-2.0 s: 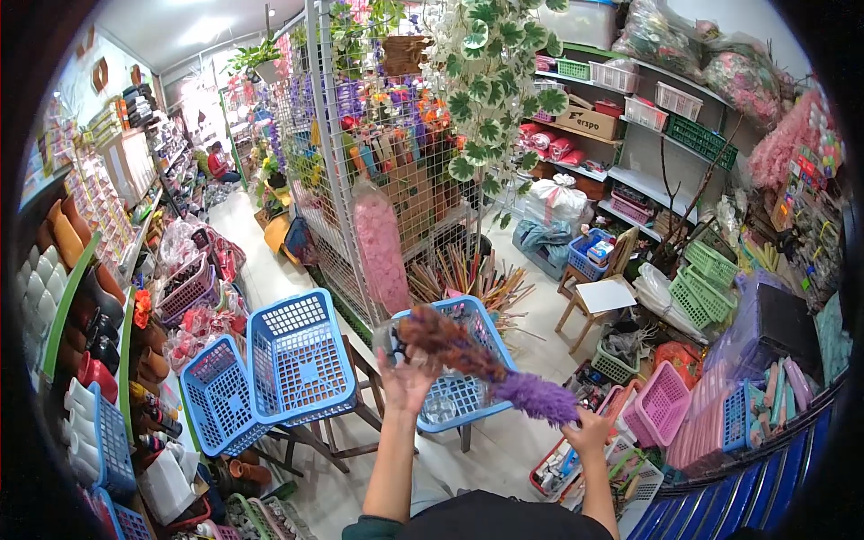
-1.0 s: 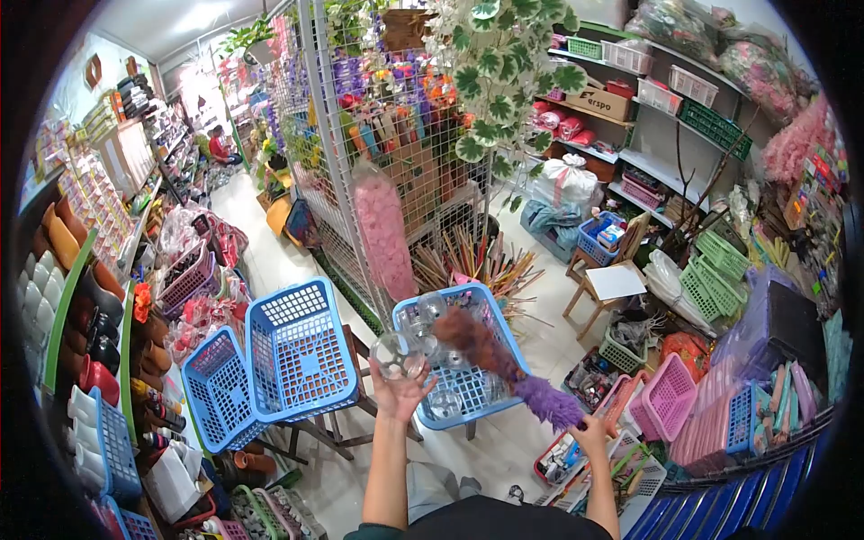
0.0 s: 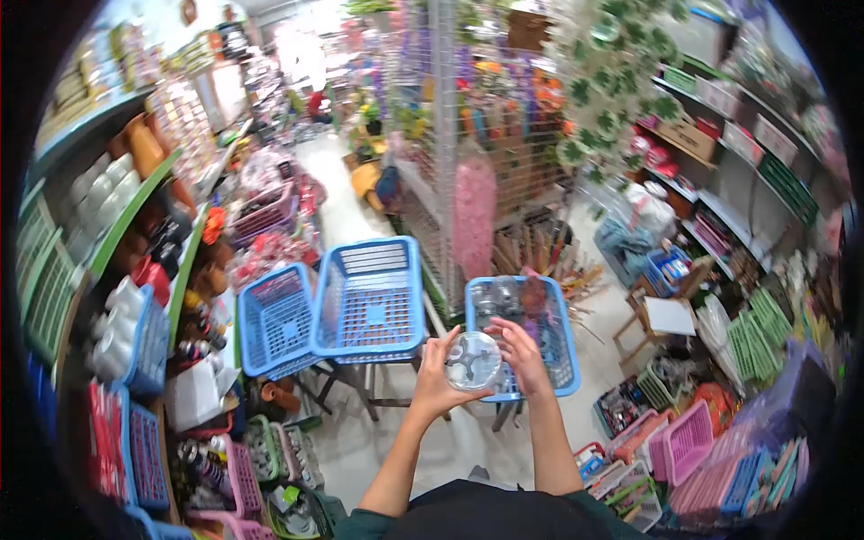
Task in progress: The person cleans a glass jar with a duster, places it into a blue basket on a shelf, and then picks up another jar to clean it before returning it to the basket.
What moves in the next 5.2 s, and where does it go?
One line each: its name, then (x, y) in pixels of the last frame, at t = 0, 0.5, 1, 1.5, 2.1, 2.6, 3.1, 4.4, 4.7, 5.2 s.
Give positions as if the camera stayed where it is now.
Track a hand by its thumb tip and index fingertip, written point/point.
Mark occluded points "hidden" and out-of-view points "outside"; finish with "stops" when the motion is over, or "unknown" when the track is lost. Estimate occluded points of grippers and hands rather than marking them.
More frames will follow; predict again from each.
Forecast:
clear glass jar: (473, 362) (205, 471) hidden hidden hidden hidden hidden hidden hidden hidden
blue plastic basket of jars: (155, 528) (155, 528) (155, 528) outside outside outside outside outside outside hidden
left hand: (490, 393)/(455, 328) (253, 471)/(186, 443) unknown
right hand: (505, 331)/(494, 322) (237, 492)/(203, 425) outside/(133, 527) unknown

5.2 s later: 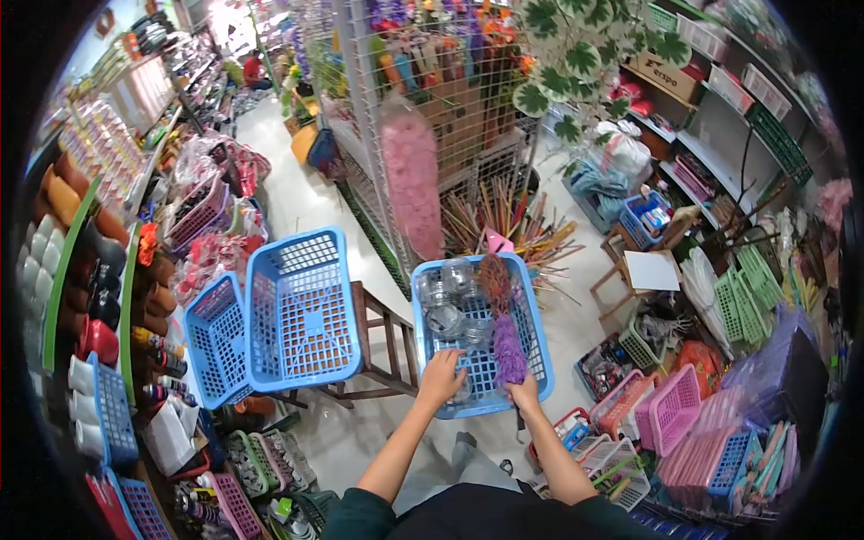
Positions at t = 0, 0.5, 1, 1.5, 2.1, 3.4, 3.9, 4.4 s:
purple and brown duster: (504, 321) (520, 351) (526, 347) (538, 348) (573, 340) (543, 328) (545, 312) (545, 338)
clear glass jar: (444, 321) (451, 323) (449, 316) (460, 327) (458, 314) (451, 331) (472, 335) (454, 339)
left hand: (464, 370)/(464, 352) (452, 335)/(445, 305) (451, 319)/(439, 312) (446, 319)/(459, 316) (444, 314)/(454, 302) (459, 350)/(442, 314) (425, 335)/(451, 312) (429, 333)/(443, 342)
right hand: (505, 385)/(511, 375) (565, 410)/(571, 396) (581, 406)/(586, 391) (633, 391)/(630, 370) (666, 390)/(664, 366) (632, 388)/(637, 374) (631, 380)/(635, 363) (630, 391)/(637, 384)

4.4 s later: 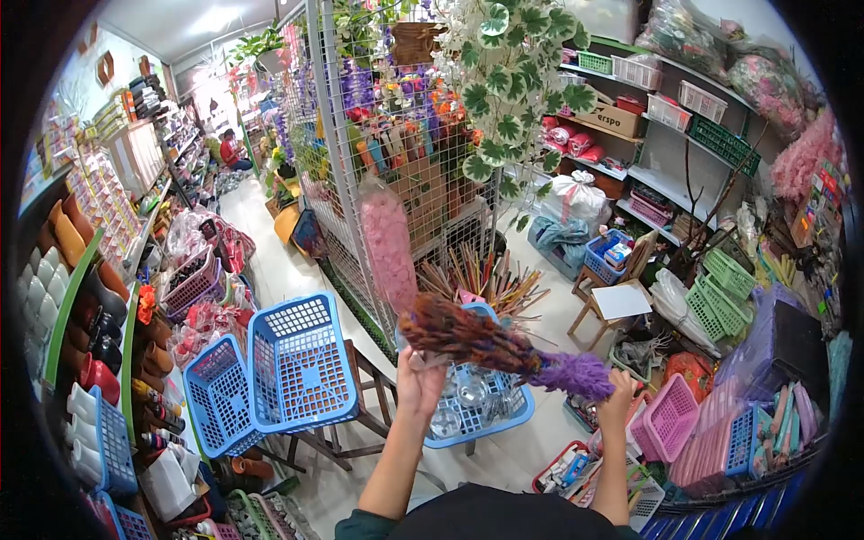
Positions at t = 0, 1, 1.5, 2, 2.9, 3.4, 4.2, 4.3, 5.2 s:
purple and brown duster: (510, 354) (499, 370) (490, 358) (491, 360) (468, 354) stops
clear glass jar: (429, 348) (432, 343) (446, 355) (440, 354) (443, 381) (406, 413) hidden hidden hidden
left hand: (410, 346)/(421, 350) (423, 351)/(441, 335) (435, 348)/(451, 328) (406, 338)/(441, 316) (410, 377)/(458, 369) (367, 408)/(412, 391) unknown
right hand: (594, 381)/(600, 376) (579, 384)/(584, 378) (567, 386)/(570, 378) (572, 384)/(573, 376) (473, 409)/(476, 404) (433, 394)/(432, 372) unknown

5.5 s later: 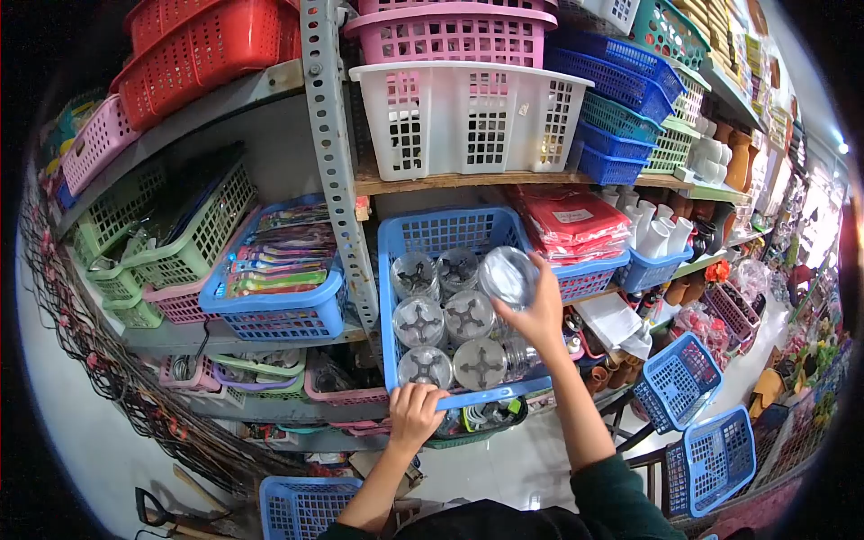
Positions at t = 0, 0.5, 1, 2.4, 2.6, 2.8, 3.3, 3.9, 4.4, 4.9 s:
clear glass jar: (509, 277) (456, 266) (455, 268) hidden hidden hidden hidden hidden hidden hidden
blue plastic basket of jars: (462, 308) (466, 310) (466, 304) (439, 285) (439, 285) (439, 285) hidden hidden hidden hidden
left hand: (444, 399)/(443, 397) (443, 398)/(442, 397) (437, 381)/(440, 379) (617, 411)/(624, 398) (672, 463)/(682, 452) (695, 535)/(703, 529) outside outside outside unknown
right hand: (498, 300)/(534, 254) (452, 280)/(460, 253) (513, 353)/(520, 351) (622, 415)/(634, 402) (675, 466)/(687, 457) outside outside unknown

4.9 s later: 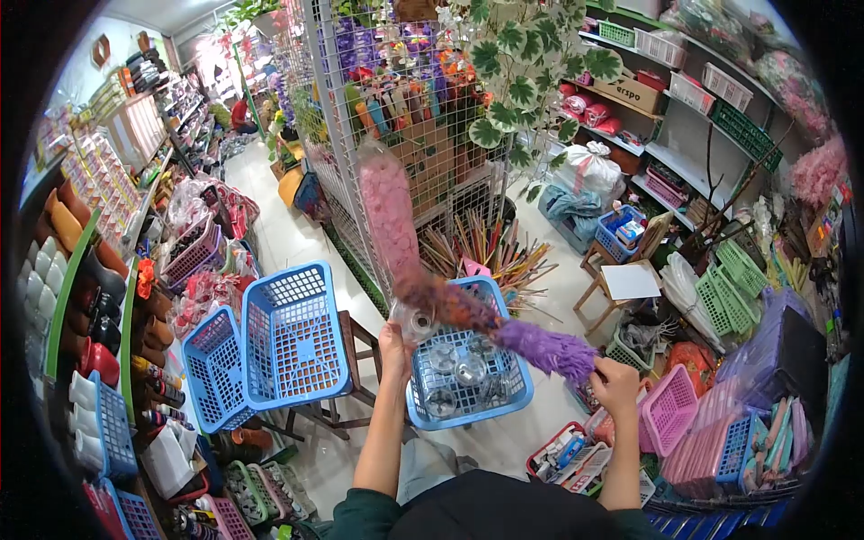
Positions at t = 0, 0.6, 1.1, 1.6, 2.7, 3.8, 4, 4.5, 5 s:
purple and brown duster: (497, 327) (476, 339) (460, 341) (457, 354) (496, 328) (468, 326) (469, 329) (474, 325) (479, 318)
clear glass jar: (414, 321) (416, 332) (413, 333) (409, 330) (413, 351) (414, 330) stops
left hand: (390, 321)/(407, 311) (390, 328)/(418, 311) (394, 327)/(427, 310) (368, 335)/(403, 307) (398, 362)/(408, 323) (395, 326)/(427, 311) (389, 327)/(433, 306) (382, 329)/(407, 305) (429, 343)/(384, 309)
right hand: (588, 377)/(592, 368) (566, 393)/(568, 381) (534, 398)/(534, 389) (544, 397)/(543, 388) (588, 372)/(592, 363) (548, 387)/(554, 376) (547, 384)/(554, 374) (551, 387)/(559, 375) (563, 374)/(573, 363)

